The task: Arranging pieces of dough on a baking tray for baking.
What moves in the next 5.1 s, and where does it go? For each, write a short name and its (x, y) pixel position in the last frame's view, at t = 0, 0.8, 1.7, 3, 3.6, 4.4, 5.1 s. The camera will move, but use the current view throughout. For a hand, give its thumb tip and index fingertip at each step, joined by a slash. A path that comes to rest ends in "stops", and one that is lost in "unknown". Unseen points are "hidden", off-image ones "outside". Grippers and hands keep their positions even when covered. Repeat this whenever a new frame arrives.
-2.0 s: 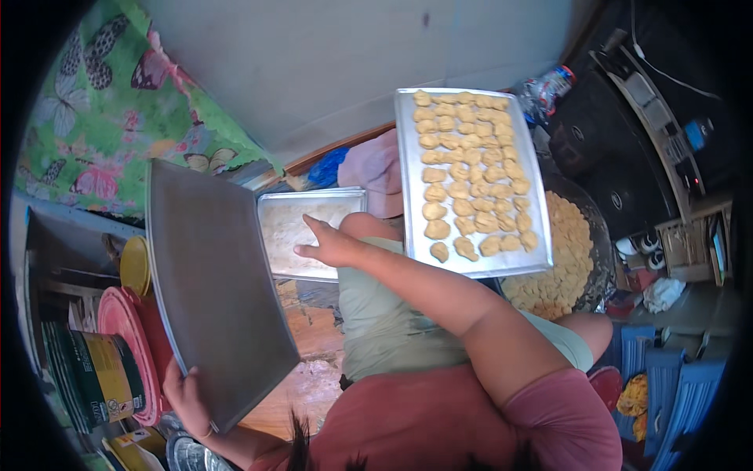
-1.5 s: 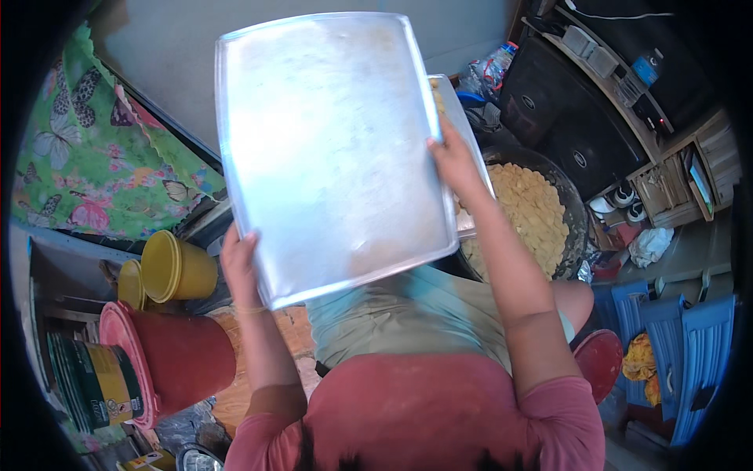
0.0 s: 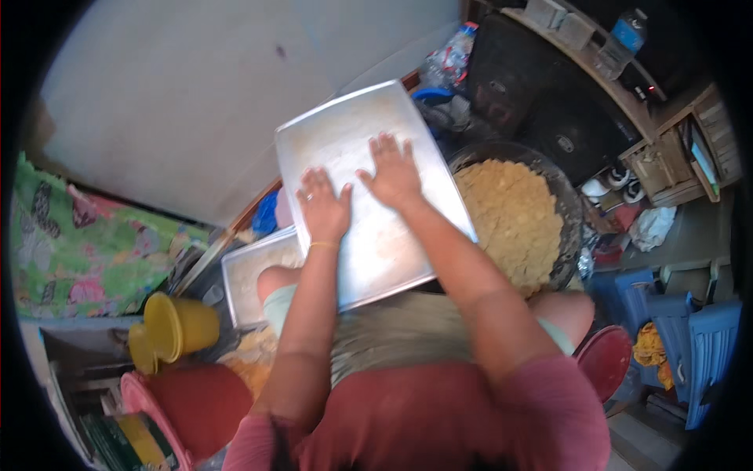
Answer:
handful of dough pieces: hidden (476, 274) (473, 275) (482, 282) (535, 217) (361, 211) (364, 215)
left hand: (347, 186)/(316, 169) (467, 269)/(451, 259) (462, 262)/(454, 247) (480, 303)/(480, 266) (538, 232)/(526, 205) (339, 202)/(324, 171) (305, 149)/(303, 143)
right hand: (359, 171)/(373, 138) (485, 253)/(491, 239) (478, 245)/(489, 224) (485, 302)/(489, 268) (543, 228)/(545, 201) (383, 209)/(361, 176) (348, 125)/(344, 116)

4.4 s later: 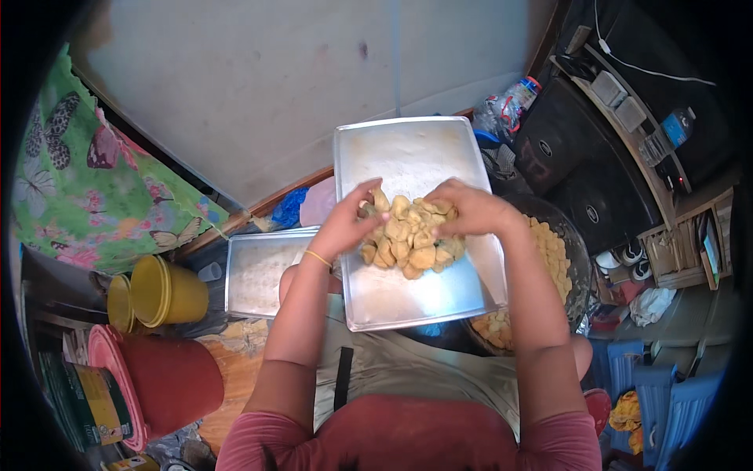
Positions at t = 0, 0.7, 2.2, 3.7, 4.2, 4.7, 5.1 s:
dough piece: hidden (362, 152) (361, 136) stops
dough piece: hidden (405, 141) (450, 127) stops
left hand: (392, 221)/(380, 186) (361, 158)/(361, 151) (415, 137)/(414, 133) (384, 162)/(381, 145) (374, 138)/(373, 131) (373, 122)/(379, 119) (373, 123)/(380, 120)
right hand: (434, 239)/(418, 202) (407, 147)/(405, 137) (452, 133)/(450, 124) (416, 152)/(415, 147) (392, 145)/(391, 141) (393, 133)/(390, 118) (381, 137)/(378, 121)

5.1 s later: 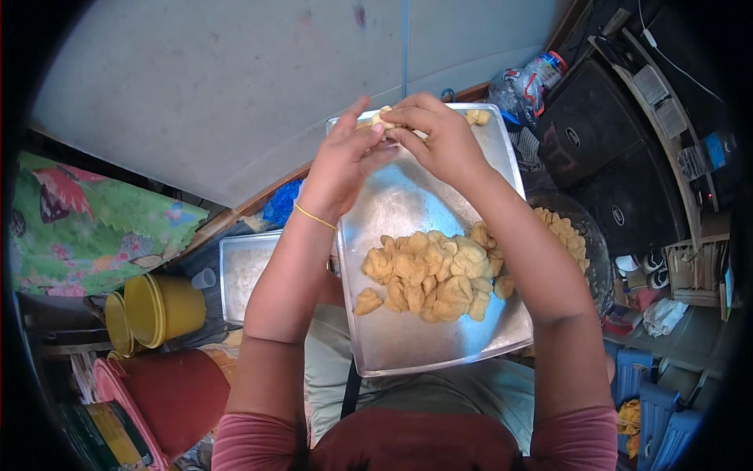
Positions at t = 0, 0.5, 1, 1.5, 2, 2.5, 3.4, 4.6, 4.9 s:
left hand: (382, 119)/(391, 110) (404, 159)/(410, 150) (428, 156)/(430, 145) (448, 146)/(453, 137) (382, 261)/(379, 255) (372, 206)/(369, 185) (424, 174)/(422, 164) (389, 199)/(389, 189) (387, 196)/(388, 186)
right hand: (394, 136)/(389, 114) (427, 153)/(422, 136) (474, 152)/(475, 141) (485, 160)/(484, 153) (422, 267)/(412, 254) (405, 195)/(405, 170) (455, 171)/(466, 155) (442, 181)/(446, 154) (418, 184)/(419, 158)

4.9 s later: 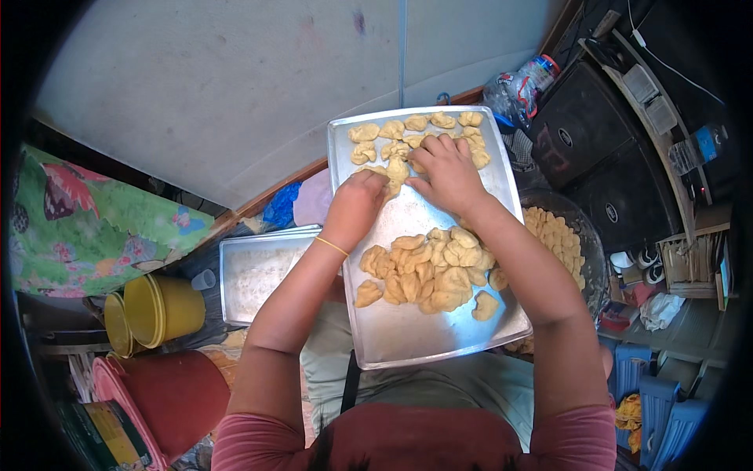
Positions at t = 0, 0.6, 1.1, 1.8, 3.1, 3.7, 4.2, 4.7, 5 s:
left hand: (383, 195)/(384, 185) (372, 200)/(371, 188) (396, 210)/(400, 199) (418, 197)/(423, 187) (362, 223)/(362, 209) (397, 225)/(398, 214) (423, 217)/(433, 212) (443, 209)/(452, 201) (376, 265)/(372, 251)
right hand: (413, 183)/(414, 158) (416, 217)/(408, 191) (426, 199)/(428, 185) (469, 208)/(464, 191) (403, 265)/(401, 247) (450, 222)/(444, 204) (466, 199)/(461, 191) (484, 202)/(488, 193) (451, 248)/(449, 227)

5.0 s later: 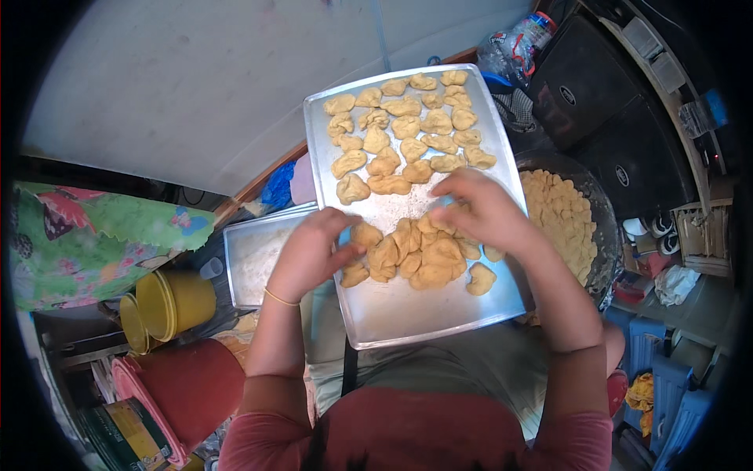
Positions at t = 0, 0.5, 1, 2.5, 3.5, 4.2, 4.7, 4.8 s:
left hand: (363, 240)/(358, 226) (377, 223)/(379, 201) (390, 221)/(399, 207) (387, 296)/(387, 265) (406, 234)/(407, 215) (454, 217)/(460, 207) (444, 220)/(452, 210) (436, 224)/(445, 210)
right hand: (441, 217)/(438, 195) (400, 222)/(395, 190) (440, 205)/(444, 183) (434, 261)/(431, 237) (449, 197)/(454, 183) (483, 219)/(486, 191) (485, 205)/(484, 195) (482, 207)/(483, 195)

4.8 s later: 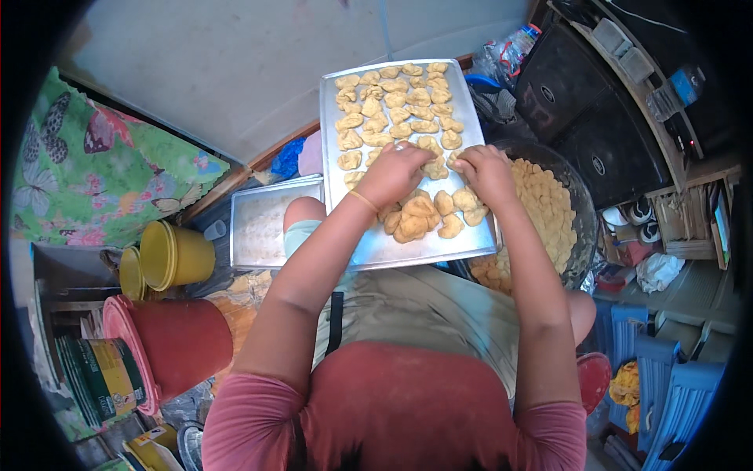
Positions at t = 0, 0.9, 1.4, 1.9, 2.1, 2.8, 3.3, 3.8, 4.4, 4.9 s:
handful of dough pieces: (419, 215) (419, 215) (419, 215) (419, 215) (419, 215) (419, 215) (419, 215) (407, 230) (424, 217) (454, 219)
left hand: (419, 175)/(427, 165) (374, 215)/(379, 200) (376, 204)/(383, 193) (358, 205)/(361, 191) (385, 201)/(393, 184) (457, 197)/(467, 183) (393, 228)/(393, 217) (373, 241)/(370, 230) (394, 228)/(400, 212) (426, 224)/(438, 210)
right hand: (458, 167)/(461, 159) (399, 204)/(398, 188) (440, 196)/(437, 179) (461, 197)/(469, 182) (465, 201)/(471, 189) (478, 196)/(479, 176) (469, 224)/(473, 208) (409, 242)/(411, 211) (423, 230)/(432, 210) (453, 229)/(463, 210)

